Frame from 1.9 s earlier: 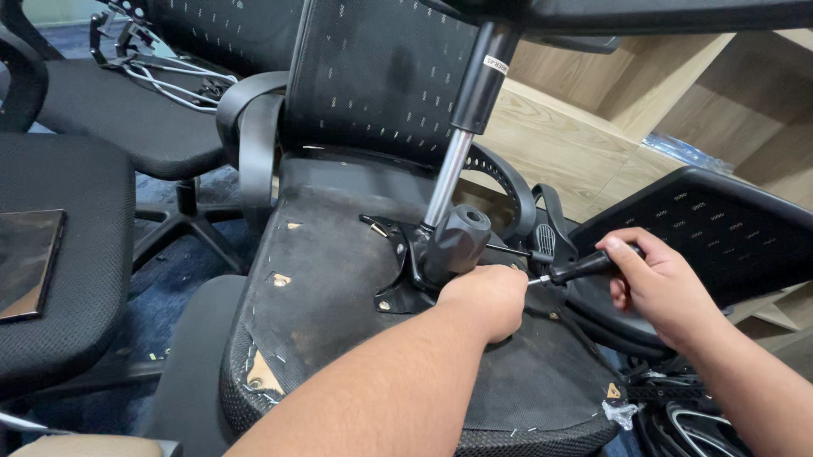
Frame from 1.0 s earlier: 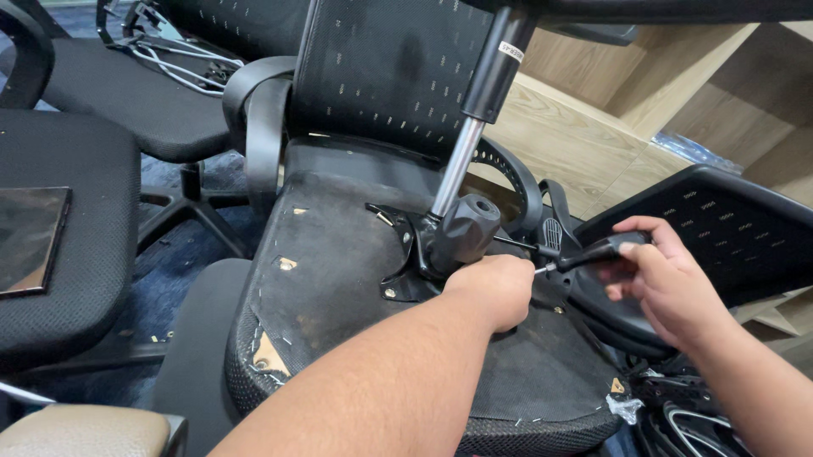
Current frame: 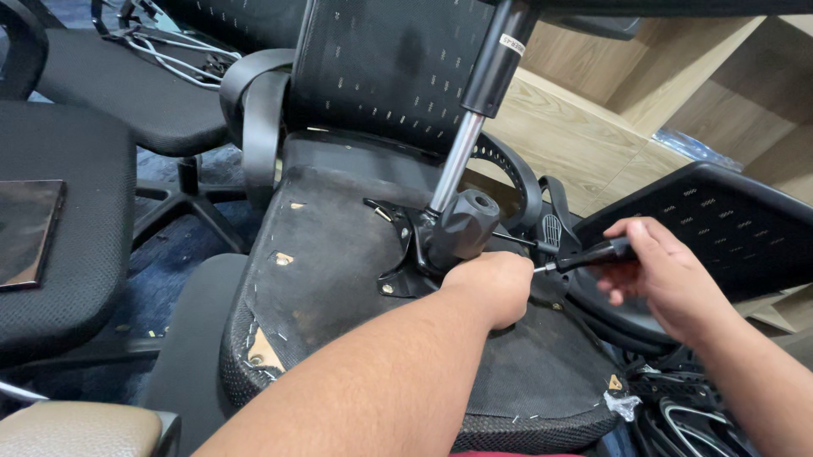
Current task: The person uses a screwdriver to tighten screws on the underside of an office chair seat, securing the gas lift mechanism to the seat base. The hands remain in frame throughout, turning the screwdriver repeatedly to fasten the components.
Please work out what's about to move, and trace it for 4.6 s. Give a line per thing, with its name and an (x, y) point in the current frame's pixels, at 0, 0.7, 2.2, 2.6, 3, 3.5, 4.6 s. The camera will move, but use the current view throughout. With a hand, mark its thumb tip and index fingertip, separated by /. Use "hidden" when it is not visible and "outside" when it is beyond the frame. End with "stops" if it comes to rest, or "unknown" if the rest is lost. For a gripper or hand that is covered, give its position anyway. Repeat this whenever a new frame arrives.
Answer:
right hand: (632, 227)/(609, 236) (632, 250)/(621, 225) (622, 231)/(599, 242) (634, 231)/(608, 234) (624, 224)/(601, 237) (617, 235)/(605, 238) (637, 240)/(620, 237)

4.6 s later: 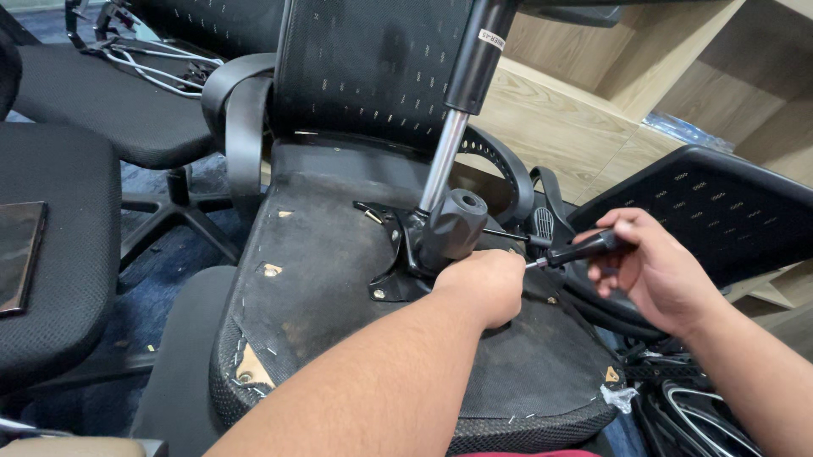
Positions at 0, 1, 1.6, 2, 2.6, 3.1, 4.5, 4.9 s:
right hand: (628, 231)/(611, 228) (609, 227)/(593, 233) (624, 241)/(608, 230) (635, 233)/(608, 229) (616, 233)/(606, 224) (627, 250)/(612, 227) (608, 223)/(585, 238) (604, 232)/(587, 240)

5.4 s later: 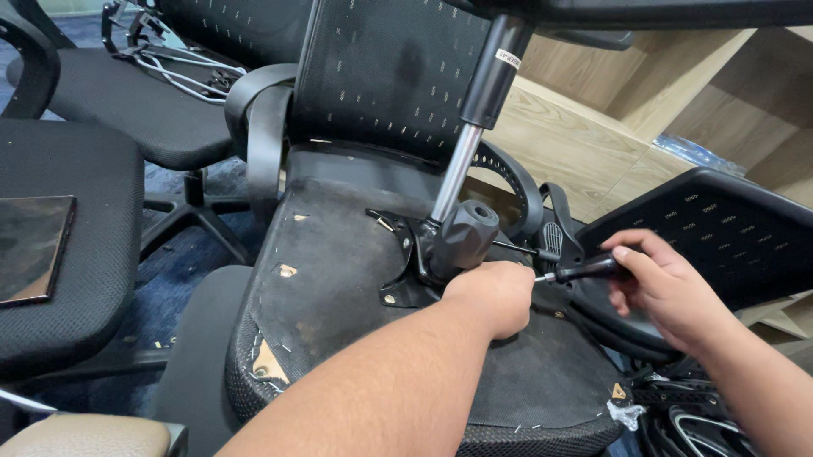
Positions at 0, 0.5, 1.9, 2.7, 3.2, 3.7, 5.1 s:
right hand: (619, 253)/(605, 248) (624, 262)/(618, 241) (636, 244)/(612, 248) (636, 255)/(617, 251) (622, 238)/(602, 247) (621, 253)/(608, 247) (630, 236)/(598, 257)

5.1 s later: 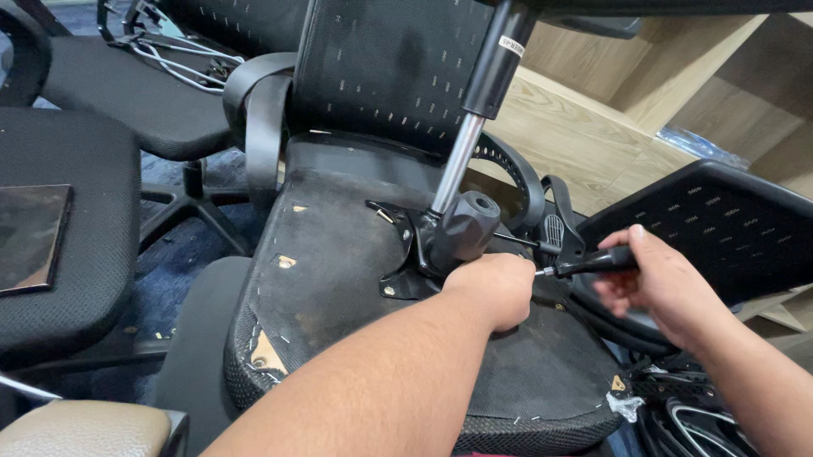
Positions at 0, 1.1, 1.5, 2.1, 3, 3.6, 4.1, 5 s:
right hand: (633, 228)/(599, 249) (628, 251)/(606, 237) (624, 245)/(608, 238) (636, 258)/(622, 240) (632, 232)/(605, 243) (624, 251)/(614, 238) (630, 256)/(625, 233) (640, 227)/(598, 253)

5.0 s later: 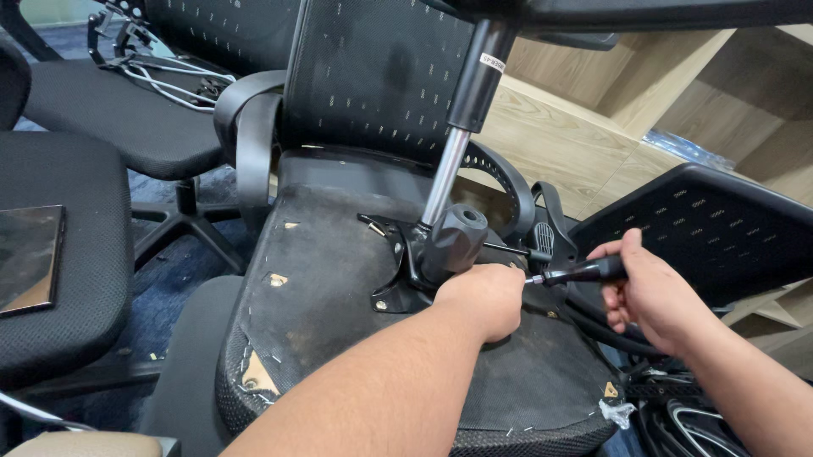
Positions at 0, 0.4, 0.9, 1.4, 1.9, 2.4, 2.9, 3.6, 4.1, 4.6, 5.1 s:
right hand: (627, 233)/(588, 259) (630, 234)/(589, 249) (605, 242)/(584, 256) (608, 245)/(587, 253) (610, 257)/(596, 249) (621, 244)/(598, 261) (606, 241)/(594, 249) (618, 257)/(606, 241) (614, 230)/(596, 245) (605, 238)/(591, 248) (614, 251)/(604, 238)

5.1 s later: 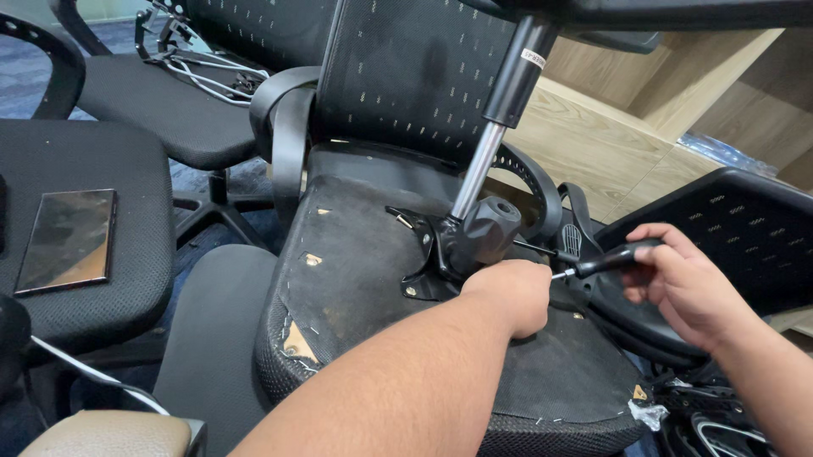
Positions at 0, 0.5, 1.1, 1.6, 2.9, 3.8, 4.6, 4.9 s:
right hand: (642, 251)/(631, 237) (655, 262)/(643, 235) (637, 235)/(615, 249) (639, 249)/(625, 234) (653, 265)/(645, 242) (649, 255)/(632, 248) (648, 262)/(626, 238) (645, 255)/(633, 243)

